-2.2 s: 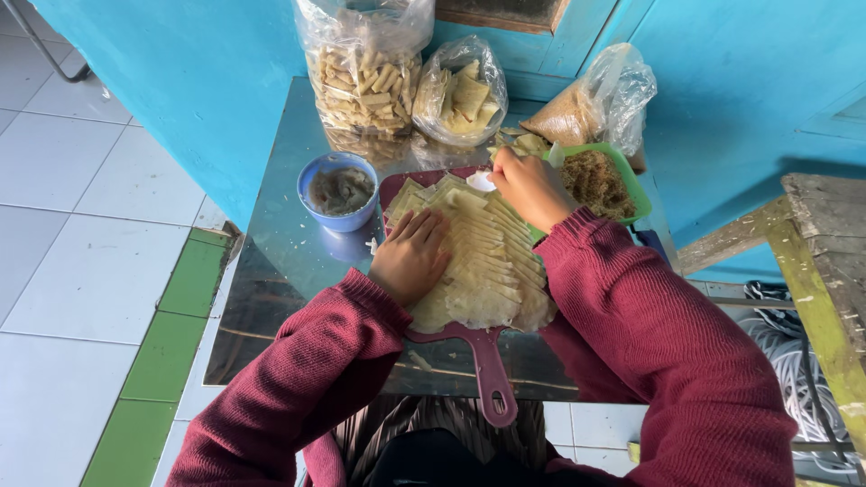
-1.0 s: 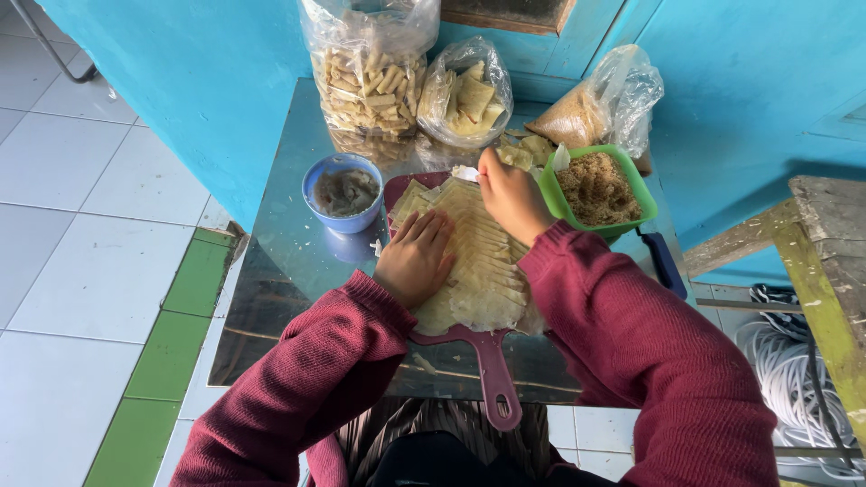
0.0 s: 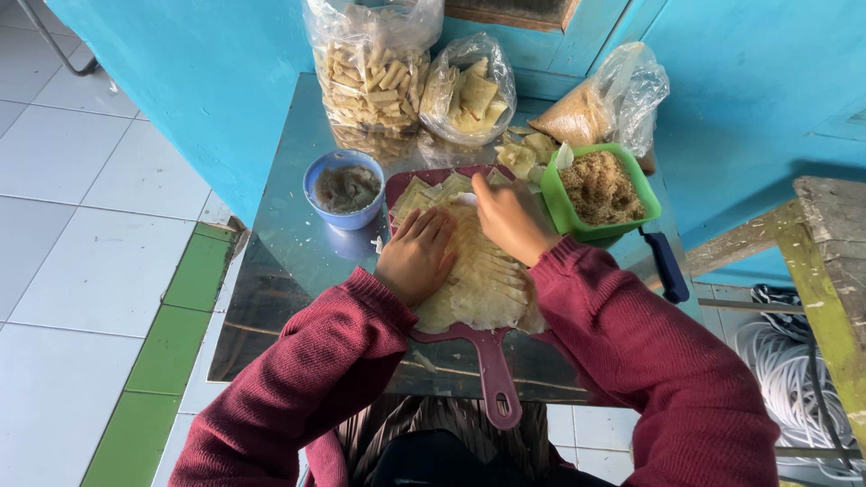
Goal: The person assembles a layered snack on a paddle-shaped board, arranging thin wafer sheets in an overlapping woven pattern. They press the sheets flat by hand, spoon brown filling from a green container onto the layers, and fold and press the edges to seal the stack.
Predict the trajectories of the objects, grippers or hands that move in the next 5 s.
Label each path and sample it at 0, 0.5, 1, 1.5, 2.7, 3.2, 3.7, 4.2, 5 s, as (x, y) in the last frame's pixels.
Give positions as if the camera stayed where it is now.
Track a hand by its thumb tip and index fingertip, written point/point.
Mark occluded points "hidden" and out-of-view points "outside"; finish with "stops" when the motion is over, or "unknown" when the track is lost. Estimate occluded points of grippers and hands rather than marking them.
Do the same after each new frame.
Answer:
small white plastic spoon: (467, 199) (480, 202) (492, 220) (499, 212) (402, 217) (355, 286) (337, 214) stops
left hand: (453, 254)/(451, 220) (466, 275)/(465, 237) (478, 283)/(477, 249) (490, 303)/(488, 265) (442, 315)/(442, 282) (448, 336)/(443, 308) (449, 340)/(446, 313) (480, 386)/(482, 375) (455, 366)/(463, 355)
right hand: (483, 200)/(480, 188) (492, 198)/(498, 195) (502, 213)/(506, 208) (516, 212)/(512, 194) (422, 215)/(423, 211) (366, 274)/(359, 274) (574, 296)/(583, 296) (605, 315)/(605, 310) (567, 278)/(570, 278)

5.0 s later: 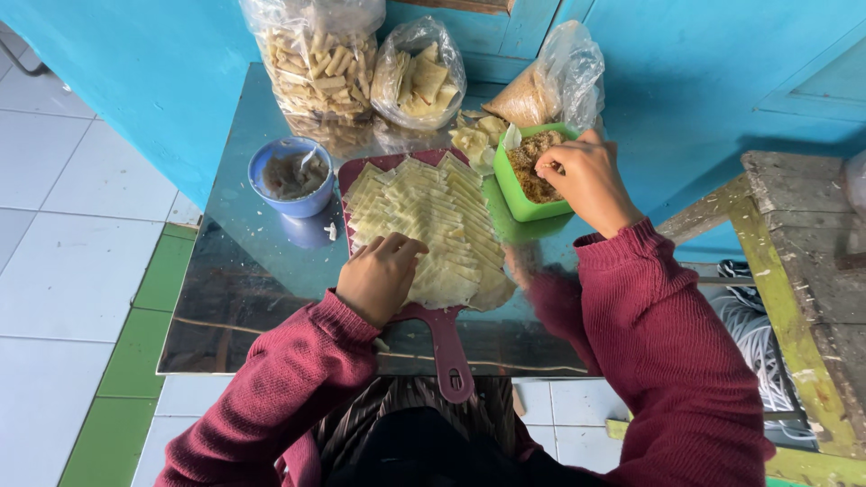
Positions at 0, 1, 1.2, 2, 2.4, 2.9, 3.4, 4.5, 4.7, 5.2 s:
thin pale pastry wrapper: (441, 284) (441, 284) (441, 284) (441, 284) (441, 284) (441, 284) (441, 284) (441, 284) (441, 284) (421, 212)
left hand: (414, 262)/(423, 249) (416, 263)/(412, 253) (420, 261)/(413, 250) (414, 245)/(381, 215) (414, 243)/(376, 217) (393, 226)/(373, 219) (389, 217)/(380, 210) (355, 170)/(338, 156) (348, 158)/(332, 145) (353, 126)/(314, 97)
right hand: (539, 170)/(543, 169) (494, 195)/(496, 190) (447, 242)/(448, 235) (427, 234)/(421, 218) (429, 218)/(423, 207) (547, 66)/(549, 75) (537, 83)/(555, 86) (403, 181)/(385, 158) (406, 167)/(385, 144) (395, 99)/(392, 84)

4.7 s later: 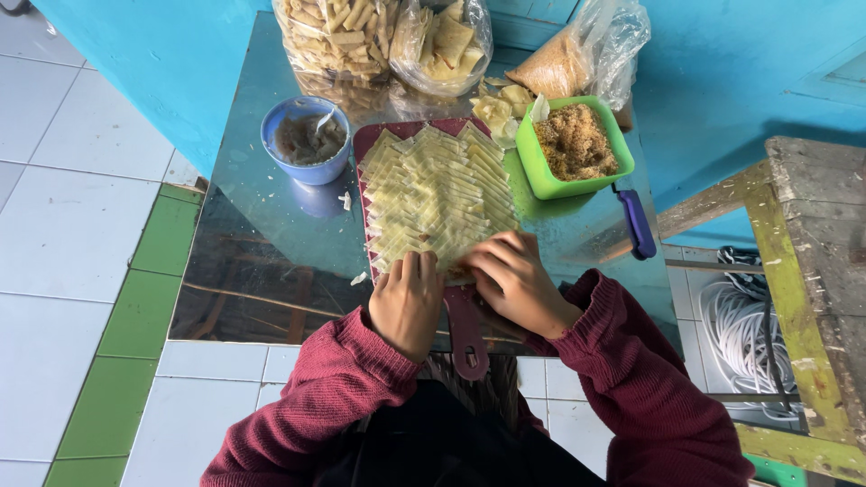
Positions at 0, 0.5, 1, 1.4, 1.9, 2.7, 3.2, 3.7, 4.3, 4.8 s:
thin pale pastry wrapper: (453, 264) (454, 246) (457, 227) (444, 214) (415, 191) (408, 186) (391, 160) (390, 152) (392, 135) (386, 117)
left hand: (437, 273)/(427, 265) (447, 258)/(421, 239) (445, 236)/(438, 214) (423, 231)/(427, 206) (395, 213)/(397, 187) (379, 208)/(381, 196) (377, 163)/(365, 146) (370, 162)/(370, 152) (378, 148)/(368, 131) (356, 141)/(364, 118)
right hand: (478, 276)/(465, 264) (479, 243)/(480, 236) (478, 232)/(489, 223) (458, 228)/(463, 204) (433, 235)/(420, 197) (424, 214)/(412, 194) (413, 178)/(407, 167) (405, 171)/(398, 155) (407, 156)/(408, 137) (409, 181)/(390, 116)

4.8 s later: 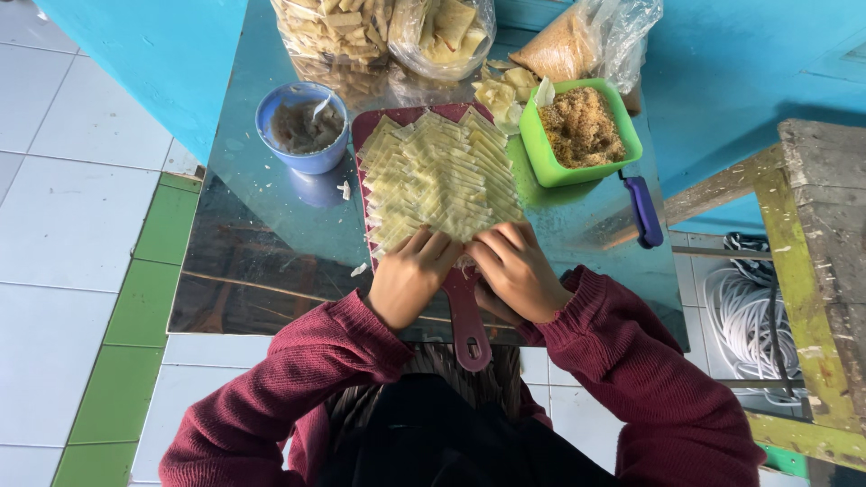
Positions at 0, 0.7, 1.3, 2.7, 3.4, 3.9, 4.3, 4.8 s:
thin pale pastry wrapper: (465, 245) (468, 243) (472, 217) (540, 168) stops
thin pale pastry wrapper: hidden hidden hidden (471, 175) (471, 175) (471, 175) (483, 139) (501, 115)
left hand: (446, 259)/(453, 247) (444, 257)/(453, 232) (446, 239)/(453, 221) (449, 226)/(435, 209) (463, 220)/(431, 203) (464, 194)/(429, 170) (473, 176)/(460, 153) (463, 179)/(479, 144)
right hand: (480, 284)/(470, 249) (480, 243)/(477, 229) (481, 216)/(474, 193) (576, 97)/(577, 97) (479, 212)/(468, 200) (481, 192)/(476, 183) (499, 161)/(498, 150) (512, 145)/(518, 135)

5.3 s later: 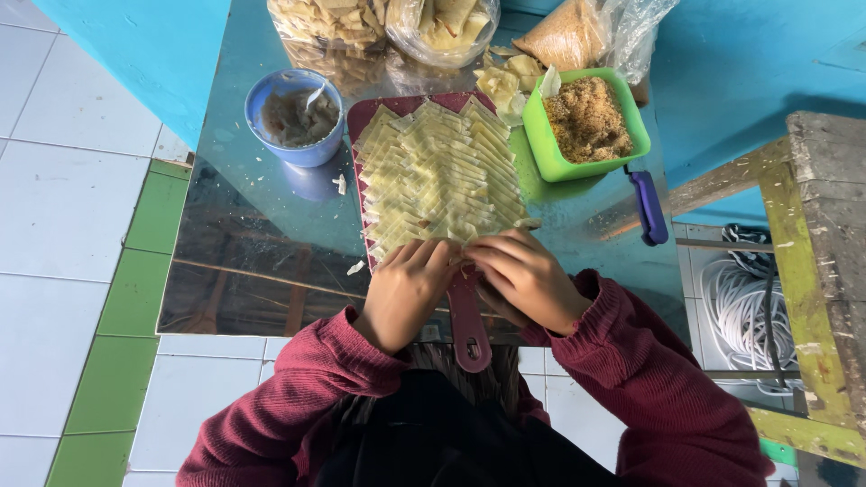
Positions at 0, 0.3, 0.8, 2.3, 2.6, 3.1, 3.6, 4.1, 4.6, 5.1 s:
thin pale pastry wrapper: (463, 250) (462, 256) (462, 262) (463, 242) (464, 244) (474, 240) (479, 239) (483, 234) (501, 220) (597, 210)
left hand: (454, 268)/(448, 253) (437, 281)/(452, 259) (448, 252)/(437, 242) (453, 245)/(450, 235) (452, 245)/(451, 235) (456, 247)/(462, 228) (469, 239)/(464, 221) (468, 244)/(475, 209) (469, 248)/(473, 228) (475, 253)/(483, 230)
right hand: (483, 267)/(469, 249) (482, 283)/(470, 262) (466, 283)/(468, 257) (477, 245)/(472, 236) (481, 244)/(476, 234) (484, 238)/(480, 224) (491, 239)/(488, 228) (501, 232)/(492, 216) (501, 222)/(498, 205) (602, 140)/(608, 123)

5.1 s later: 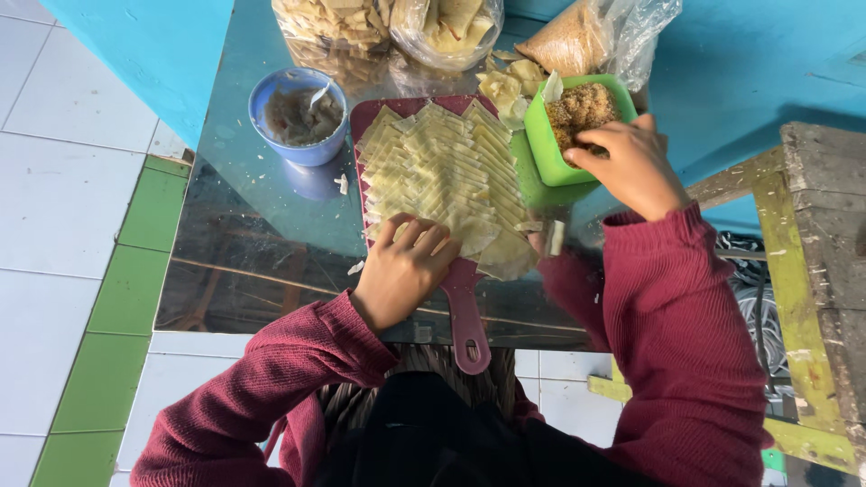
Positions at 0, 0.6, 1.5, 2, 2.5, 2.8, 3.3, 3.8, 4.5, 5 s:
thin pale pastry wrapper: (470, 235) (470, 235) (470, 235) (470, 235) (476, 200) (486, 195) (490, 196) (489, 193) (465, 183) (460, 186)
left hand: (444, 260)/(452, 237) (430, 238)/(428, 221) (458, 230)/(428, 211) (463, 222)/(436, 210) (450, 208)/(443, 201) (461, 204)/(454, 201) (467, 213)/(462, 203) (446, 233)/(467, 198) (437, 232)/(454, 190) (438, 211)/(448, 190)
right hand: (574, 153)/(582, 136) (579, 132)/(581, 131) (467, 222)/(461, 213) (476, 218)/(472, 211) (485, 215)/(479, 201) (494, 198)/(501, 191) (497, 197)/(509, 189) (503, 194)/(510, 187) (481, 194)/(473, 186) (470, 216)/(469, 199)

